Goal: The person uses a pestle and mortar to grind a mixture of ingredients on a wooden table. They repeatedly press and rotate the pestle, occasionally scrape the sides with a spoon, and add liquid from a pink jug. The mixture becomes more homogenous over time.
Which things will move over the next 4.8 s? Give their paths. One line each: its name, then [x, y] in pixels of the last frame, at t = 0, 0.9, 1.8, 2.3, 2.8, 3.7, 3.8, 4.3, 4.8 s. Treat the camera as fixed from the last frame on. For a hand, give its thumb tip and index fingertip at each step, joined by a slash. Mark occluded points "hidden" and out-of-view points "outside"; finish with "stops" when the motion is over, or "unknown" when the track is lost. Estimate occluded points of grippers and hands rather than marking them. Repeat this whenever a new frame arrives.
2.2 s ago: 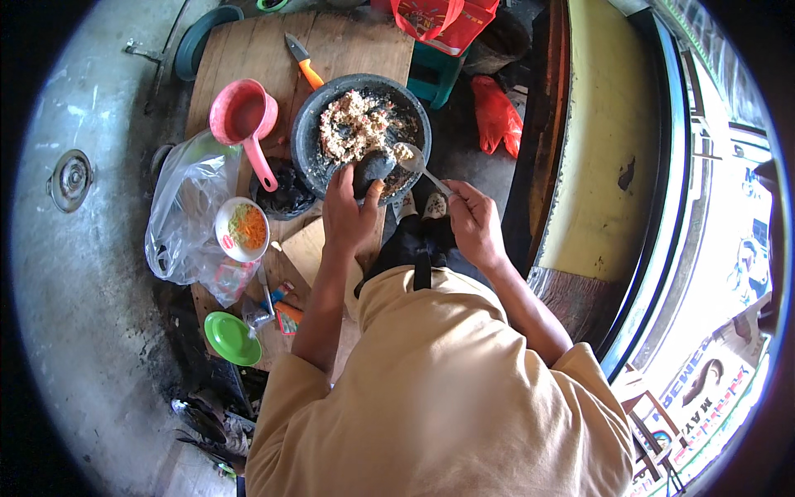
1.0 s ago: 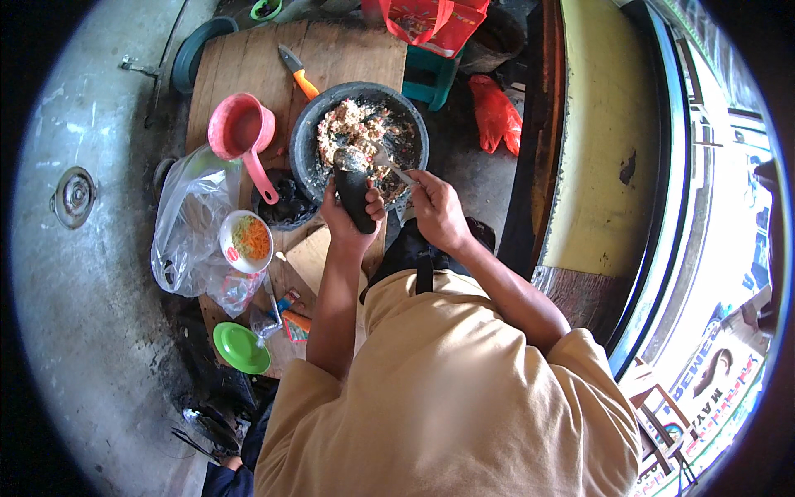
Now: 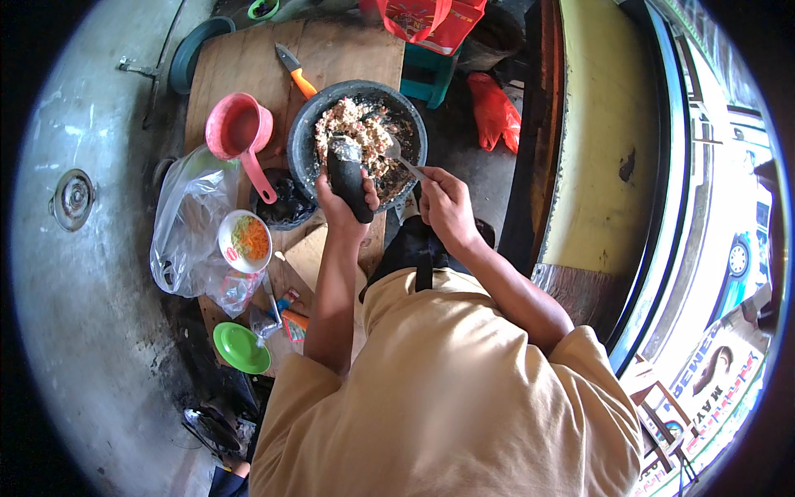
dark stone pestle: [348, 179] [349, 172] [351, 180] [353, 193] [355, 207] [343, 193] [341, 193] [318, 176] [316, 206]
metal spoon: [404, 162] [410, 165] [410, 152] [403, 151] [398, 174] [400, 158] [401, 163] [403, 131] [417, 160]
left hand: [321, 168]/[359, 172] [336, 166]/[351, 179] [361, 187]/[339, 182] [365, 215]/[340, 177] [359, 231]/[327, 198] [351, 214]/[318, 189] [350, 213]/[317, 189] [331, 186]/[299, 189] [320, 213]/[300, 226]
right hand: [424, 178]/[413, 174] [434, 184]/[422, 180] [432, 171]/[420, 164] [439, 164]/[424, 158] [436, 173]/[422, 170] [440, 160]/[426, 154] [441, 161]/[427, 157] [436, 148]/[428, 138] [449, 174]/[432, 161]

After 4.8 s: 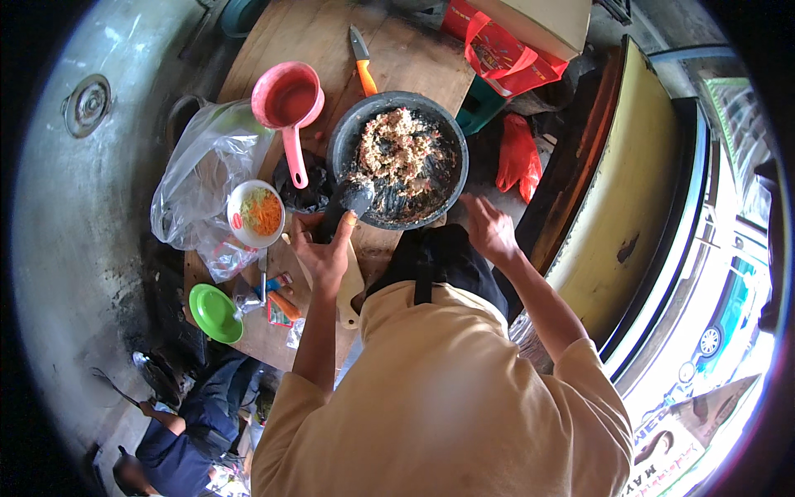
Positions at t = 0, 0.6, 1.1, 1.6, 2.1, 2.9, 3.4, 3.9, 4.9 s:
dark stone pestle: [347, 206] [342, 213] [351, 230] [345, 224] [341, 232] [327, 242] [324, 249] [320, 250] [332, 244]
metal spoon: [450, 190] [429, 185] [440, 151] [427, 192] [460, 181] [423, 212] [415, 210] [413, 197] [390, 220]
left hand: [349, 215]/[324, 220] [343, 221]/[326, 238] [345, 235]/[342, 254] [332, 225]/[334, 242] [331, 236]/[325, 251] [317, 245]/[310, 256] [313, 254]/[308, 267] [310, 253]/[306, 266] [323, 245]/[315, 260]
right hand: [475, 213]/[465, 196] [466, 203]/[451, 186] [480, 179]/[462, 156] [468, 208]/[449, 191] [485, 176]/[480, 174] [444, 204]/[445, 208] [442, 214]/[442, 223] [421, 182]/[422, 190] [408, 218]/[421, 220]

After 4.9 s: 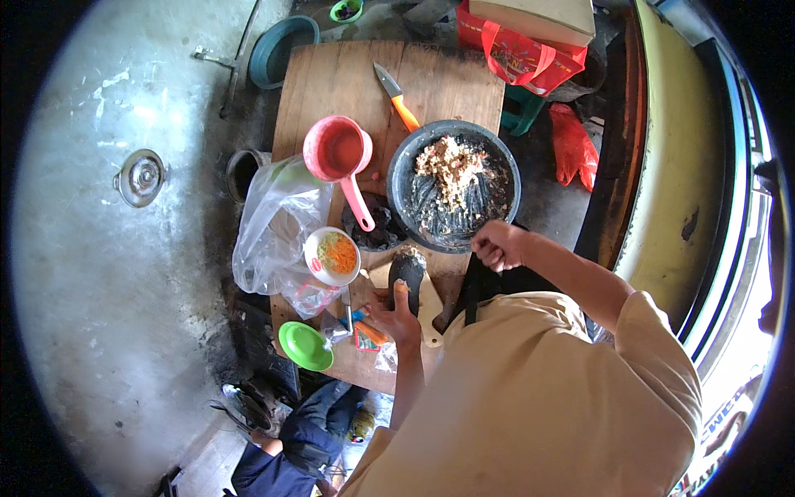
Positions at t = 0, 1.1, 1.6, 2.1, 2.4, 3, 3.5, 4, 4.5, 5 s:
dark stone pestle: [406, 276] [413, 274] [424, 274] [434, 271] [434, 271] [441, 275] [434, 272] [431, 274] [427, 284] [419, 293]
metal spoon: [457, 244] [482, 138] [454, 134] [433, 138] [461, 153] [434, 143] [422, 138] [451, 125] [450, 159] [452, 181]
left hand: [397, 279]/[393, 292] [403, 282]/[404, 296] [410, 282]/[420, 299] [422, 280]/[431, 294] [423, 280]/[433, 295] [428, 284]/[439, 297] [423, 280]/[433, 294] [421, 284]/[433, 299] [414, 291]/[428, 305] [404, 297]/[416, 308]
right hand: [474, 239]/[486, 239] [504, 155]/[503, 141] [494, 138]/[479, 128] [472, 131]/[454, 125] [487, 149]/[476, 144] [470, 130]/[454, 125] [465, 127]/[449, 122] [495, 124]/[486, 116] [492, 156]/[483, 148] [475, 163]/[463, 156]

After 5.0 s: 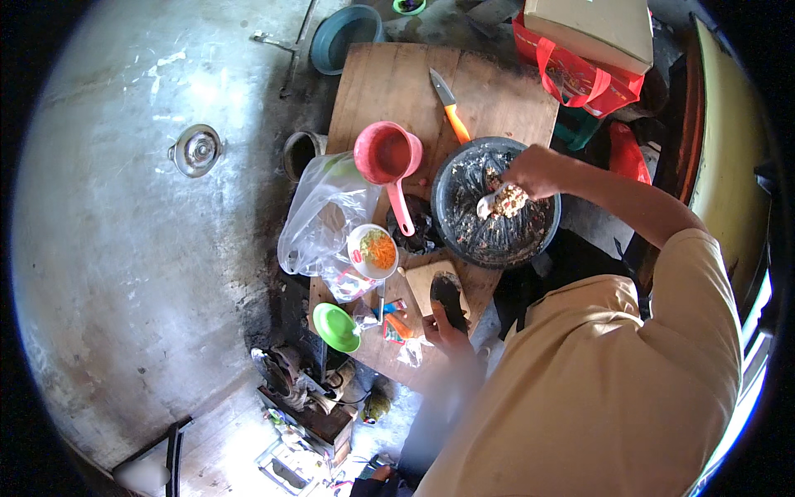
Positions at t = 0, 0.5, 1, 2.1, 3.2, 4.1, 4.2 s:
dark stone pestle: [447, 299] [458, 267] [462, 205] [457, 199] [458, 205] [453, 209] [452, 210]
metal spoon: [496, 196] [516, 154] [542, 191] [550, 184] [538, 217] [544, 183] [545, 182]
left hand: [431, 301]/[442, 313] [462, 268]/[449, 287] [474, 208]/[450, 225] [465, 201]/[444, 212] [463, 213]/[444, 219] [449, 219]/[436, 226] [449, 220]/[435, 227]
right hand: [521, 181]/[510, 172] [552, 177]/[544, 166] [564, 198]/[565, 196] [570, 212]/[573, 207] [542, 239]/[544, 217] [573, 207]/[562, 186] [574, 207]/[564, 185]

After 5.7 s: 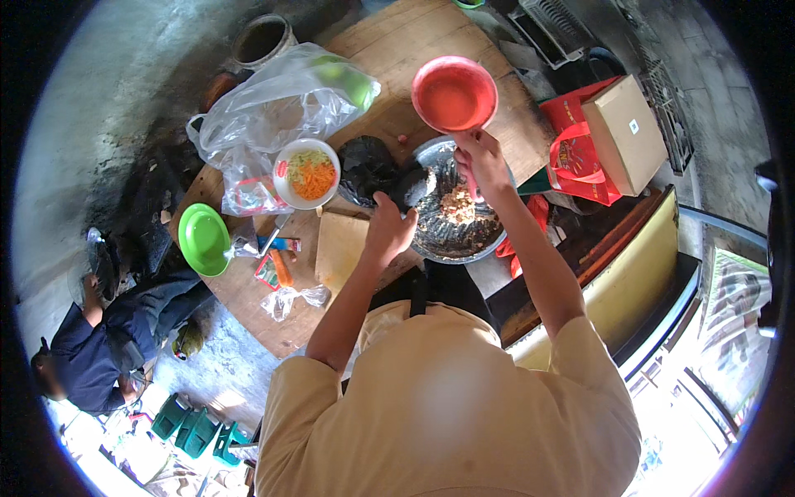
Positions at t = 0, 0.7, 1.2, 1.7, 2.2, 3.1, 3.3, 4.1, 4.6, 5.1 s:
pink plastic jug with long handle: [456, 101] [521, 205] [509, 216] [512, 217] [520, 215] [520, 225] [519, 218] [516, 226] [521, 204] [515, 213]
right hand: [456, 134]/[460, 141] [511, 244]/[514, 243] [498, 257]/[505, 256] [499, 254]/[506, 261] [506, 251]/[511, 255] [505, 262]/[512, 271] [504, 255]/[512, 264] [502, 263]/[506, 270] [506, 242]/[512, 249] [500, 250]/[505, 257]

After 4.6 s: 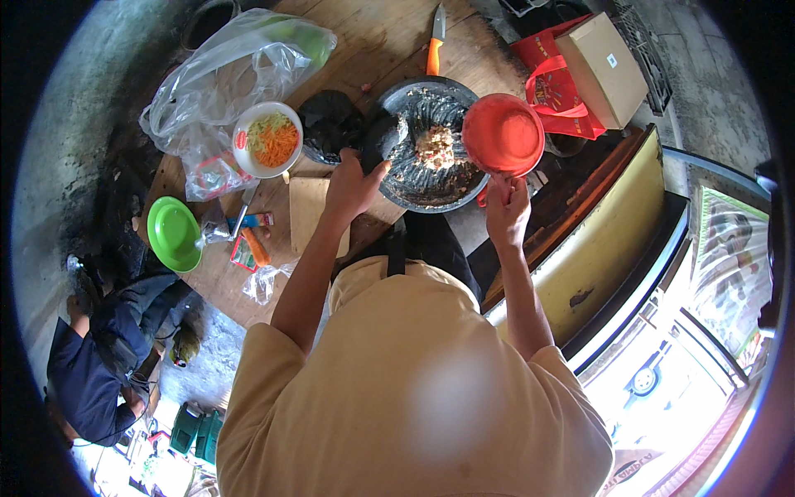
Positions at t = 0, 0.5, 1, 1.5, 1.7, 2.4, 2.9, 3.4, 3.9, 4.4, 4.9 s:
dark stone pestle: [380, 140] [381, 140] [380, 141] [380, 139] [382, 137] [380, 131] [376, 150] [389, 165] [415, 166] [443, 185] [461, 166]
pink plastic jug with long handle: [503, 140] [497, 151] [487, 162] [496, 163] [499, 162] [501, 148] [512, 86] [490, 52] [497, 57] stops
left hand: [387, 165]/[356, 156] [387, 165]/[357, 158] [385, 165]/[357, 156] [385, 163]/[358, 156] [386, 161]/[359, 155] [382, 146]/[369, 158] [370, 161]/[366, 173] [377, 181]/[381, 194] [402, 181]/[410, 193] [425, 198]/[450, 207] [383, 182]/[364, 163]
right hand: [491, 183]/[498, 190] [485, 193]/[492, 200] [473, 205]/[482, 212] [480, 206]/[487, 212] [483, 203]/[489, 207] [493, 189]/[498, 192] [500, 115]/[503, 123] [487, 85]/[489, 88] [485, 152]/[494, 136] [450, 187]/[436, 198] [455, 181]/[472, 150]

